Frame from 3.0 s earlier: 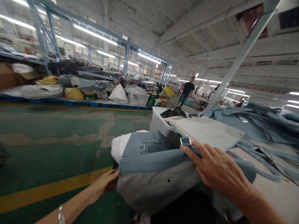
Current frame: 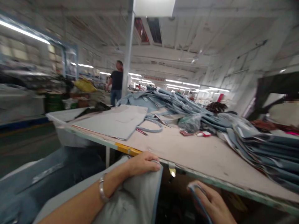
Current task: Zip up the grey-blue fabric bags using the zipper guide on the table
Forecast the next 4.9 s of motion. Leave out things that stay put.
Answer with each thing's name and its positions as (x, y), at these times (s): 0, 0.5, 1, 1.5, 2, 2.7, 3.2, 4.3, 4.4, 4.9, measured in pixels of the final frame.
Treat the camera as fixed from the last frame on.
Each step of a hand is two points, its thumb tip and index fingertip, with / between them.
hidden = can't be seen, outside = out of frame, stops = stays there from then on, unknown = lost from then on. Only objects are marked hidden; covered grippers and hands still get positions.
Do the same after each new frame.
grey-blue fabric bag panel: (121, 202) (137, 197) (143, 189) (146, 188) (147, 187) (147, 188) (148, 188) (151, 187) stops
grey-blue fabric bag panel: (201, 205) outside outside outside outside outside outside (194, 221) (193, 220) (196, 219)
left hand: (161, 172)/(156, 173) (168, 173)/(162, 177) (170, 173)/(163, 177) (172, 173)/(165, 178) (172, 173)/(166, 177) (172, 172)/(166, 176) (174, 171)/(167, 176) (172, 168)/(165, 173) (173, 170)/(166, 175) (175, 171)/(166, 172)
right hand: (190, 187)/(189, 197) (186, 177)/(186, 187) (182, 181)/(192, 188) (178, 182)/(187, 188) (178, 180)/(189, 188) (176, 177)/(186, 185) (177, 178)/(186, 184) (175, 172)/(185, 182) stops

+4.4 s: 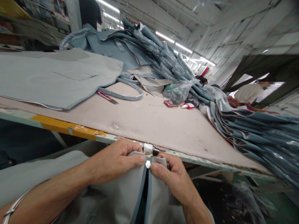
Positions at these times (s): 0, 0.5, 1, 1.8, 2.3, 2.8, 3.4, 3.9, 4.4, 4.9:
grey-blue fabric bag panel: (100, 200) (103, 199) (100, 202) (96, 206) (102, 203) (103, 202) (104, 201) (101, 201) (90, 203) hidden
grey-blue fabric bag panel: (164, 204) (167, 202) (169, 204) (169, 206) (170, 207) (168, 206) (166, 203) (163, 202) (173, 203) outside
silver metal zipper slider: (148, 164) (148, 164) (148, 164) (148, 164) (148, 164) (148, 164) (148, 164) (148, 164) (148, 164) outside
left hand: (147, 161)/(136, 167) (150, 164)/(136, 162) (146, 171)/(138, 167) (145, 175)/(137, 170) (149, 169)/(138, 167) (150, 168)/(138, 166) (151, 165)/(137, 164) (149, 156)/(140, 163) (163, 138)/(153, 137) unknown
right hand: (151, 164)/(161, 173) (150, 166)/(162, 173) (150, 170)/(161, 176) (150, 173)/(162, 177) (150, 169)/(161, 173) (150, 167)/(161, 172) (150, 165)/(161, 172) (158, 160)/(162, 168) (167, 142)/(169, 141) outside

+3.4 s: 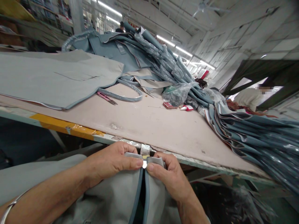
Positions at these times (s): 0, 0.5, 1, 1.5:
grey-blue fabric bag panel: (99, 200) (96, 200) (85, 201) hidden
grey-blue fabric bag panel: (161, 204) (158, 203) (168, 204) outside
silver metal zipper slider: (145, 164) (145, 164) (145, 164) outside
left hand: (147, 165)/(134, 164) (146, 156)/(137, 163) (160, 139)/(150, 138) unknown
right hand: (147, 166)/(158, 173) (154, 160)/(158, 169) (164, 142)/(166, 142) outside

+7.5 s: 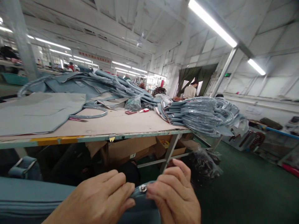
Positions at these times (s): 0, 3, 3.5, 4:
grey-blue fabric bag panel: (47, 202) outside outside (67, 194)
silver metal zipper slider: (143, 188) hidden hidden (156, 174)
left hand: (127, 191)/(131, 196) outside (27, 191)/(34, 172) unknown

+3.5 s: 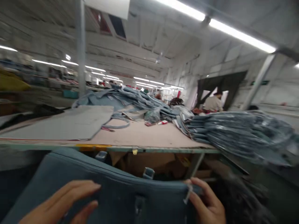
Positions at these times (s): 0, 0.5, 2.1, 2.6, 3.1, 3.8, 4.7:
grey-blue fabric bag panel: (68, 203) (110, 208) hidden hidden (113, 186) (119, 210) outside
grey-blue fabric bag panel: hidden hidden hidden hidden (124, 152) (131, 165) (111, 168)
silver metal zipper slider: hidden (191, 209) outside (72, 146) (110, 164) (191, 202) outside

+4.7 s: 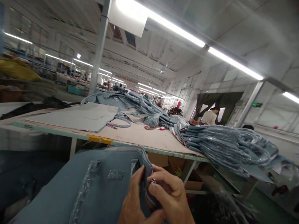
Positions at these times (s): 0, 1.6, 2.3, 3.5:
grey-blue fabric bag panel: (98, 187) (76, 163) (50, 168) (60, 193)
grey-blue fabric bag panel: (121, 148) (51, 170) (107, 162) (113, 182)
silver metal zipper slider: (153, 181) (134, 149) stops
left hand: (159, 202)/(142, 170) (93, 129)/(93, 131) (108, 137)/(114, 135) (90, 153)/(92, 150)
right hand: (150, 187)/(147, 183) (133, 152)/(134, 151) (73, 184)/(109, 140) (120, 155)/(116, 157)

